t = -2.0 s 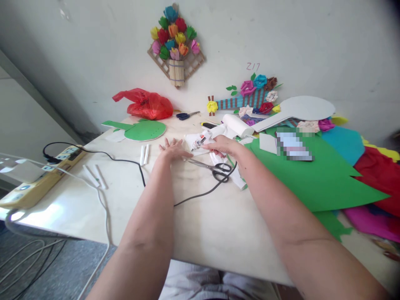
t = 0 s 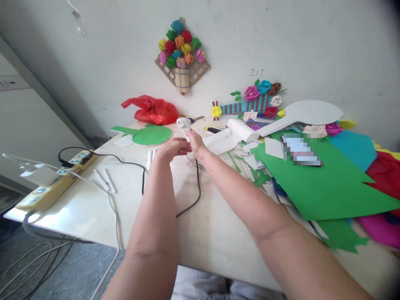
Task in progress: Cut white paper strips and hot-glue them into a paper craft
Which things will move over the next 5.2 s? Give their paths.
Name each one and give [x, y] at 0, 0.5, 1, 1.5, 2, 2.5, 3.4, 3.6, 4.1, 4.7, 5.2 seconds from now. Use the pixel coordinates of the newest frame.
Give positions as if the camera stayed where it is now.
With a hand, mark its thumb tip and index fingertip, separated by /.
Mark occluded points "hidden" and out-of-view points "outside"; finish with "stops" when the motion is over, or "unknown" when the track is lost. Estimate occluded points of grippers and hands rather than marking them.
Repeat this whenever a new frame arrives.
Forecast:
white hot glue gun: [194, 132] [179, 127] [181, 131] stops
white paper roll with loose end: [225, 139] [225, 139] [225, 139] [225, 139] [225, 139] [219, 133] [215, 134] stops
thin wooden stick: [189, 161] [186, 156] [184, 152] [191, 150] [198, 141] [193, 146] [191, 147] stops
left hand: [192, 145]/[192, 144] [188, 141]/[186, 142] [178, 143]/[175, 141] [175, 141]/[174, 138] [183, 135]/[179, 130] [182, 140]/[182, 141] [185, 142]/[184, 143] [186, 142]/[185, 143] [186, 143]/[185, 144] [190, 146]/[191, 145] [191, 146]/[192, 146]

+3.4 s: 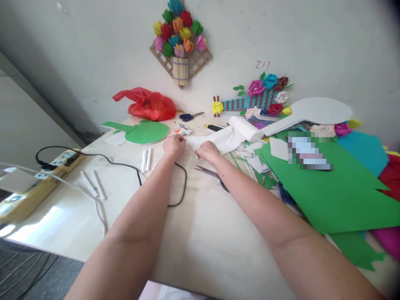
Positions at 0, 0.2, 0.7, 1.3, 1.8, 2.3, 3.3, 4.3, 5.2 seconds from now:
left hand: [184, 141]/[183, 142] [184, 141]/[183, 142] [185, 142]/[184, 142] [189, 145]/[190, 144] [189, 146]/[191, 145] [187, 144]/[190, 141] [190, 147]/[195, 146] [191, 147]/[196, 149] [184, 141]/[189, 137]
right hand: [197, 153]/[199, 152] [197, 153]/[198, 153] [197, 153]/[198, 154] [196, 154]/[198, 153] [195, 155]/[197, 154] [195, 155]/[197, 154] [201, 158]/[194, 159] [200, 153]/[194, 152] [204, 153]/[202, 154]

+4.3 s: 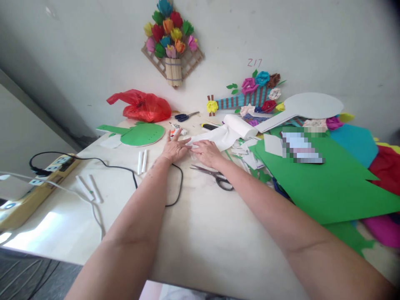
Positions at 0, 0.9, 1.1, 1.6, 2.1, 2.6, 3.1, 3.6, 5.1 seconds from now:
left hand: [186, 147]/[191, 149] [180, 141]/[185, 137] [179, 142]/[180, 141] [181, 142]/[182, 144] [185, 144]/[188, 144] [186, 142]/[188, 146] [191, 147]/[192, 146] [189, 142]/[191, 146] [191, 147]/[190, 147]
right hand: [195, 153]/[190, 152] [199, 152]/[198, 153] [193, 156]/[194, 156] [194, 156]/[195, 153] [197, 155]/[197, 155] [198, 155]/[197, 156] [198, 153]/[199, 156] [196, 153]/[195, 154] [193, 157]/[194, 151]

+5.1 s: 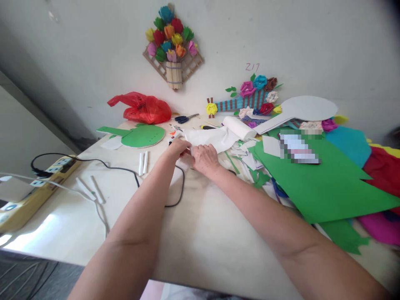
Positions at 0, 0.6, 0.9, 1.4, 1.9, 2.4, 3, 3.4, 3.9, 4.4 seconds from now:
left hand: [191, 148]/[191, 148] [189, 141]/[189, 144] [192, 140]/[191, 142] [192, 141]/[190, 143] [191, 141]/[188, 142] [192, 140]/[189, 141] [190, 135]/[189, 139] [189, 137]/[187, 140] [187, 138]/[186, 138] [187, 138]/[185, 138]

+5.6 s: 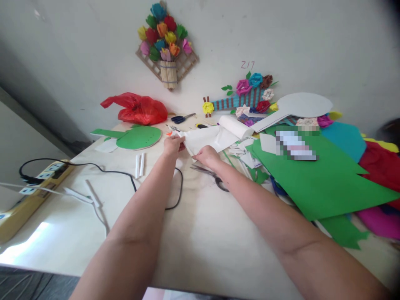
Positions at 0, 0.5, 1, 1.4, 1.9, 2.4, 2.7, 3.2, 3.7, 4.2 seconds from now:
right hand: [192, 158]/[196, 160] [194, 152]/[197, 159] [193, 161]/[197, 155] [197, 158]/[195, 154] [195, 154]/[191, 150] [194, 151]/[194, 154] [194, 152]/[194, 155] stops

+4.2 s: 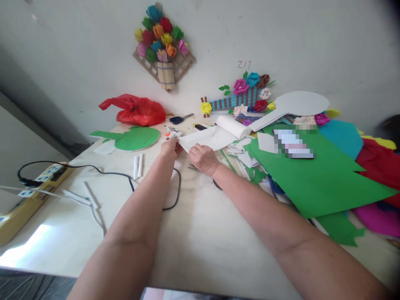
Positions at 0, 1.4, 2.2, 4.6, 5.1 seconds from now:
left hand: [179, 140]/[179, 139] [185, 138]/[184, 139] [186, 140]/[185, 141] [174, 131]/[172, 138] [177, 139]/[180, 137]

